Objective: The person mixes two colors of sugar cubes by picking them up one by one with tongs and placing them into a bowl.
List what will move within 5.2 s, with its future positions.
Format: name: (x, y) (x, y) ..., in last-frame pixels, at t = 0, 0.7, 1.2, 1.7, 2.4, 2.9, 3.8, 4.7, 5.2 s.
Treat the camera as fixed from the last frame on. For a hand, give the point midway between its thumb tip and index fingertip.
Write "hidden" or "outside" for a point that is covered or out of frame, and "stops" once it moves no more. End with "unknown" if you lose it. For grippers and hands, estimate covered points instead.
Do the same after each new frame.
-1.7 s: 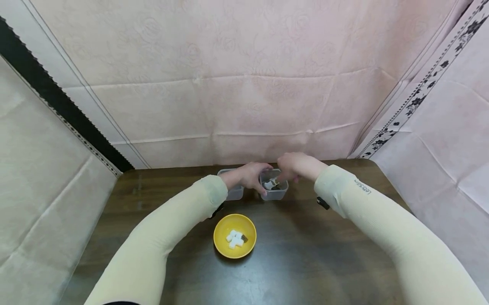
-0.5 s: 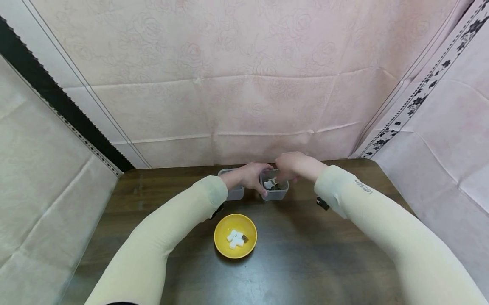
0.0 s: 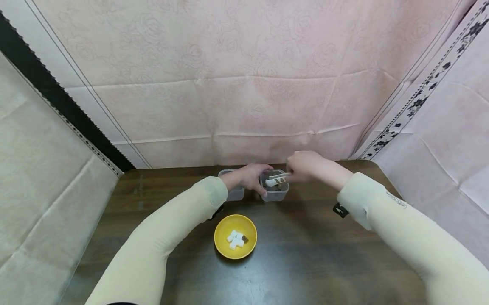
white and metal tongs: (281, 177) (285, 185) (273, 206) (265, 228) (257, 234) (259, 231) (291, 193) (283, 180) (279, 182)
brown sugar cube: hidden hidden (254, 206) (248, 230) (242, 238) (240, 243) stops
right hand: (291, 178) (300, 187) (288, 208) (281, 229) (270, 235) (271, 233) (306, 197) (292, 181) (285, 181)

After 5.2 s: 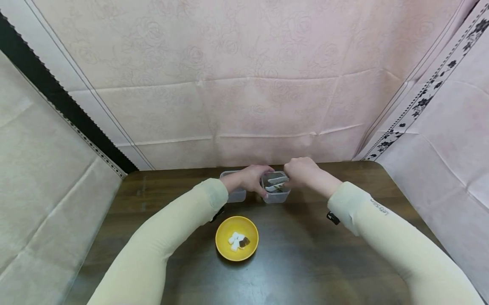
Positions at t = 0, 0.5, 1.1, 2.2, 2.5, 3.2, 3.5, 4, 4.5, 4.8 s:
white and metal tongs: (280, 183) (279, 183) (278, 184) (276, 182) (279, 181) (291, 186) (293, 194) (283, 211) (265, 225) (255, 233)
brown sugar cube: hidden hidden hidden hidden hidden hidden hidden (261, 208) (244, 226) (235, 234)
right hand: (287, 183) (284, 182) (283, 182) (283, 181) (289, 182) (304, 189) (306, 199) (295, 216) (279, 228) (269, 234)

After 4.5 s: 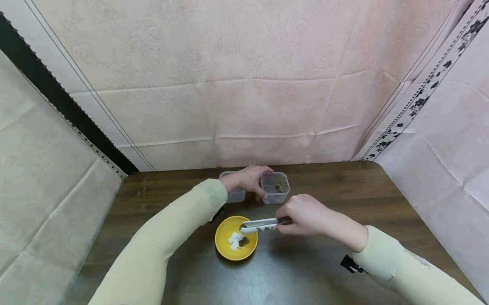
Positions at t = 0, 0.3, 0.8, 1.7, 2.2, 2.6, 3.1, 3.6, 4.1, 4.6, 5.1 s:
white and metal tongs: (264, 225) (254, 232) (250, 238) (262, 228) (287, 203) (292, 186) (288, 181) (284, 182) (281, 184) stops
brown sugar cube: (243, 225) (234, 234) (232, 242) (239, 250) stops
right hand: (278, 227) (268, 233) (263, 239) (275, 229) (302, 206) (303, 192) (297, 184) (291, 183) (286, 183) stops

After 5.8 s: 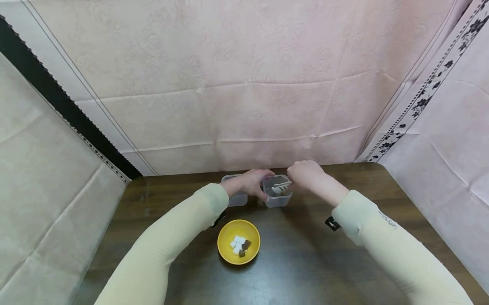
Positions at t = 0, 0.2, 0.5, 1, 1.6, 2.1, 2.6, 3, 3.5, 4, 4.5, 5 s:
white and metal tongs: (285, 186) (287, 185) (287, 186) (290, 194) (278, 213) (264, 223) (258, 230) (258, 235) (261, 231) (288, 194) (292, 181) (288, 182)
brown sugar cube: hidden hidden hidden hidden (261, 214) (249, 225) (243, 234) (245, 242) (249, 246) stops
right hand: (291, 185) (296, 186) (300, 187) (304, 196) (291, 214) (276, 223) (270, 231) (270, 234) (274, 229) (302, 196) (305, 180) (298, 181)

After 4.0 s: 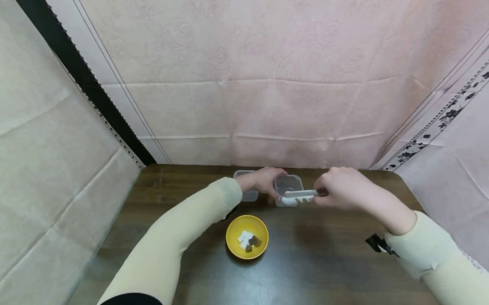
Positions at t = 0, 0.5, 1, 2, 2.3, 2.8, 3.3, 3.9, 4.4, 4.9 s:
white and metal tongs: (303, 196) (307, 183) (302, 183) (295, 192) (293, 192) (293, 191) (296, 186) (302, 185) (297, 200) (285, 216)
right hand: (318, 199) (321, 183) (313, 183) (303, 193) (299, 191) (299, 190) (305, 188) (315, 189) (310, 204) (299, 220)

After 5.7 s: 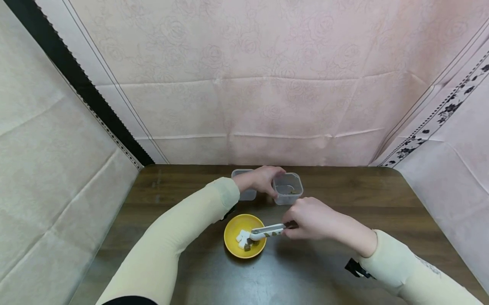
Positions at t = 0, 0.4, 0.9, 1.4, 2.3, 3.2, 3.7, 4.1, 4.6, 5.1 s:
white and metal tongs: (271, 230) (268, 234) (269, 230) (290, 208) (304, 182) (297, 190) (296, 189) (296, 188) (293, 191) (293, 191)
brown sugar cube: (253, 232) (250, 239) (253, 248) stops
right hand: (285, 232) (283, 234) (283, 229) (303, 211) (315, 185) (307, 188) (305, 188) (304, 188) (302, 188) (300, 190)

